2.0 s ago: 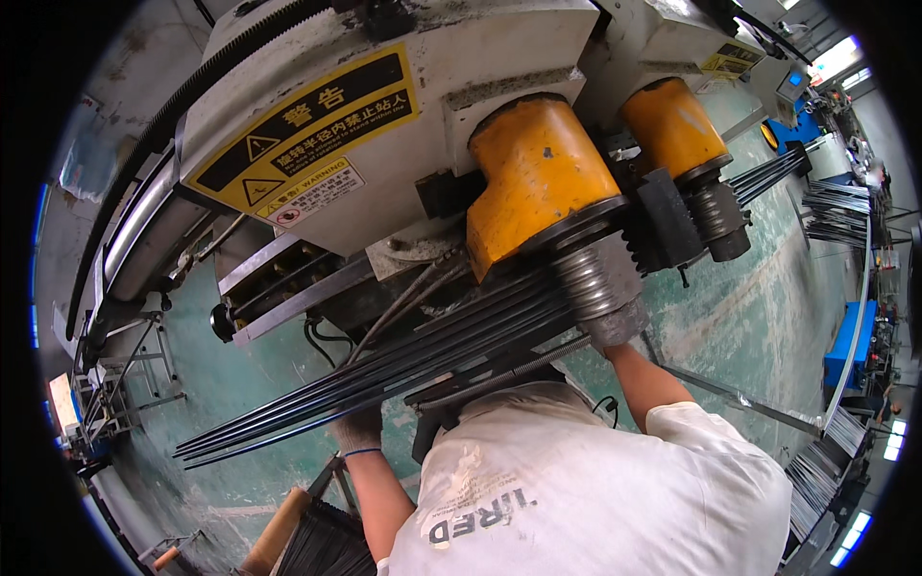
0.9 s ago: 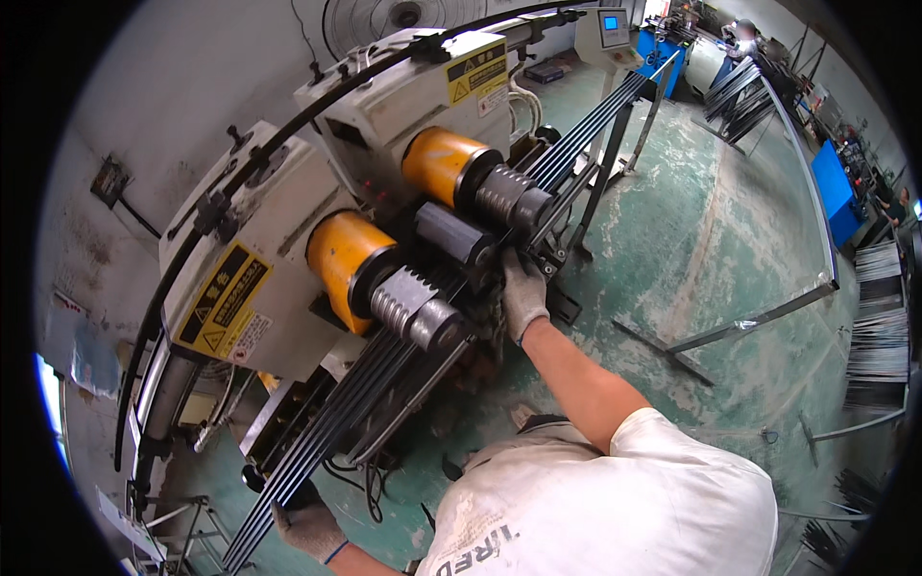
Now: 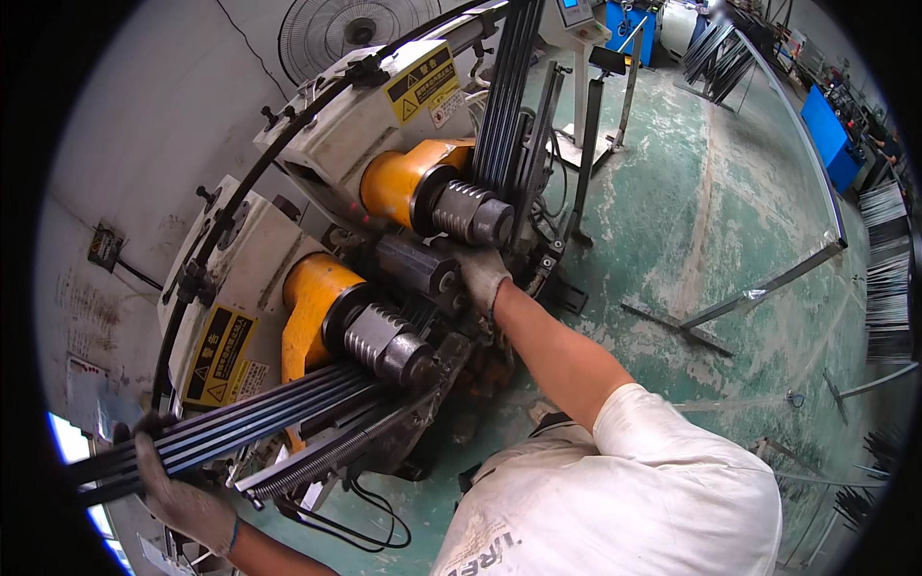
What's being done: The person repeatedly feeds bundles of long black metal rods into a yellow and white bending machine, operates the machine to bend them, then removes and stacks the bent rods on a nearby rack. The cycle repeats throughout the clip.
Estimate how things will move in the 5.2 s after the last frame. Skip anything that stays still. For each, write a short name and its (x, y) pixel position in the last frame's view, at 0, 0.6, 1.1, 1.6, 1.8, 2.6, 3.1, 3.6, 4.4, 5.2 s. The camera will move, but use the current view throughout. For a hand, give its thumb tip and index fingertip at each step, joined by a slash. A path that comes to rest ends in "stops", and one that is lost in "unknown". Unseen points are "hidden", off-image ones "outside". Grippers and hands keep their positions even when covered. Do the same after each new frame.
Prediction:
bundle of long black metal rods: (432, 310) (436, 310) (431, 308) (427, 309) (428, 315) (433, 315) (433, 315) (428, 314) (549, 546) hidden
left hand: (139, 437)/(145, 417) (180, 224)/(180, 230) (182, 227)/(175, 234) (189, 229)/(174, 218) (186, 230)/(172, 226) (161, 283)/(168, 277) (161, 300)/(161, 288) (177, 324)/(179, 293) outside unknown
right hand: (437, 243)/(437, 236) (440, 245)/(440, 229) (438, 248)/(442, 232) (438, 254)/(441, 229) (444, 249)/(433, 240) (457, 269)/(443, 255) (455, 274)/(445, 261) (462, 279)/(443, 266) (501, 400)/(492, 388) unknown

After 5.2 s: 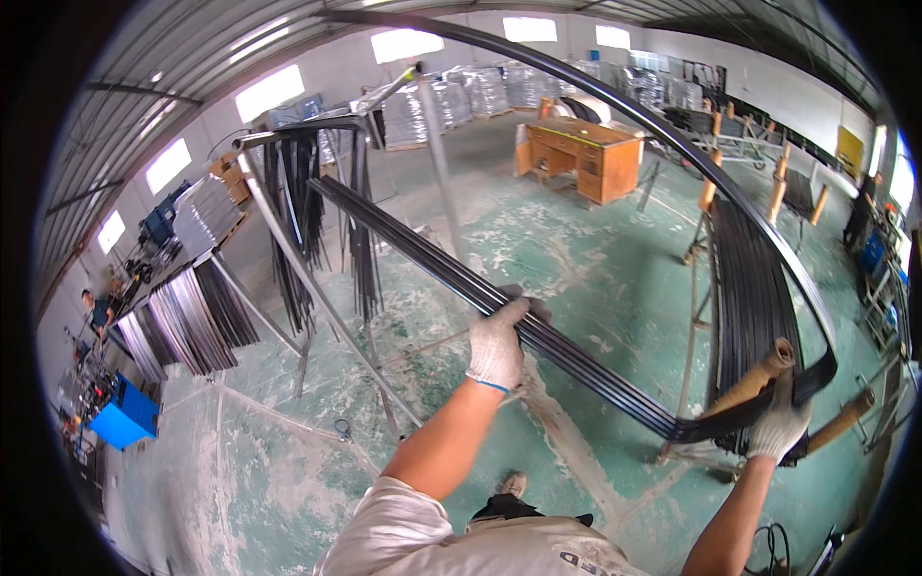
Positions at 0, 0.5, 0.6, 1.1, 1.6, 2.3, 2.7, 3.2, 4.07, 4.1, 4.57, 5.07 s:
bundle of long black metal rods: (749, 412) (431, 187) (366, 200) hidden hidden hidden hidden hidden hidden hidden hidden hidden
bundle of long black metal rods: hidden hidden hidden hidden hidden (775, 350) (776, 346) (770, 394) outside outside hidden hidden
left hand: (521, 302)/(517, 290) (352, 207)/(358, 201) (333, 210)/(343, 204) (549, 304)/(554, 305) (786, 331)/(785, 325) (786, 352)/(782, 349) (788, 349)/(789, 345) (759, 440)/(759, 438) (851, 482)/(848, 488) (850, 496)/(846, 502) unknown
right hand: (786, 373)/(787, 372) (425, 80)/(439, 84) (366, 133)/(381, 130) (625, 424)/(634, 419) (751, 439)/(766, 445) (757, 424)/(756, 429) (761, 415)/(760, 429) (719, 567)/outside outside outside unknown

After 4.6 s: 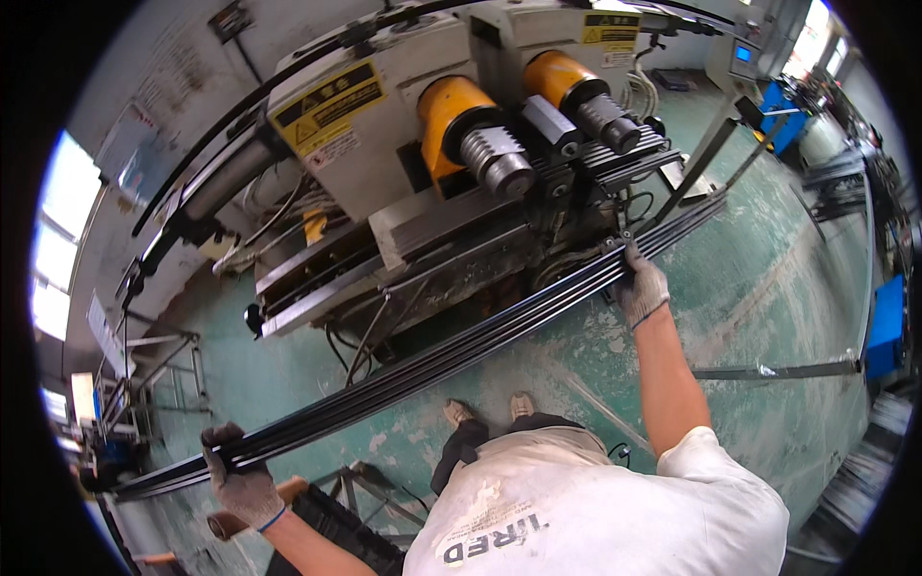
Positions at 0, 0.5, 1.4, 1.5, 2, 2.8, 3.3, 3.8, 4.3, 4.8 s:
bundle of long black metal rods: (454, 353) (487, 223) (518, 203) (525, 193) (525, 198) (479, 234) (446, 227) (418, 247) (397, 254) (441, 253)
left hand: (204, 451)/(207, 433) (277, 322)/(288, 314) (272, 300)/(279, 288) (299, 285)/(308, 273) (304, 285)/(315, 279) (279, 308)/(284, 295) (291, 301)/(296, 292) (200, 375)/(204, 366) (207, 374)/(200, 365) (201, 384)/(205, 369)
right hand: (629, 243)/(621, 239) (585, 163)/(566, 158) (549, 176)/(548, 175) (547, 175)/(550, 170) (554, 175)/(549, 171) (600, 211)/(591, 210) (554, 266)/(558, 262) (546, 328)/(545, 334) (535, 325)/(537, 329) (523, 330)/(528, 339)

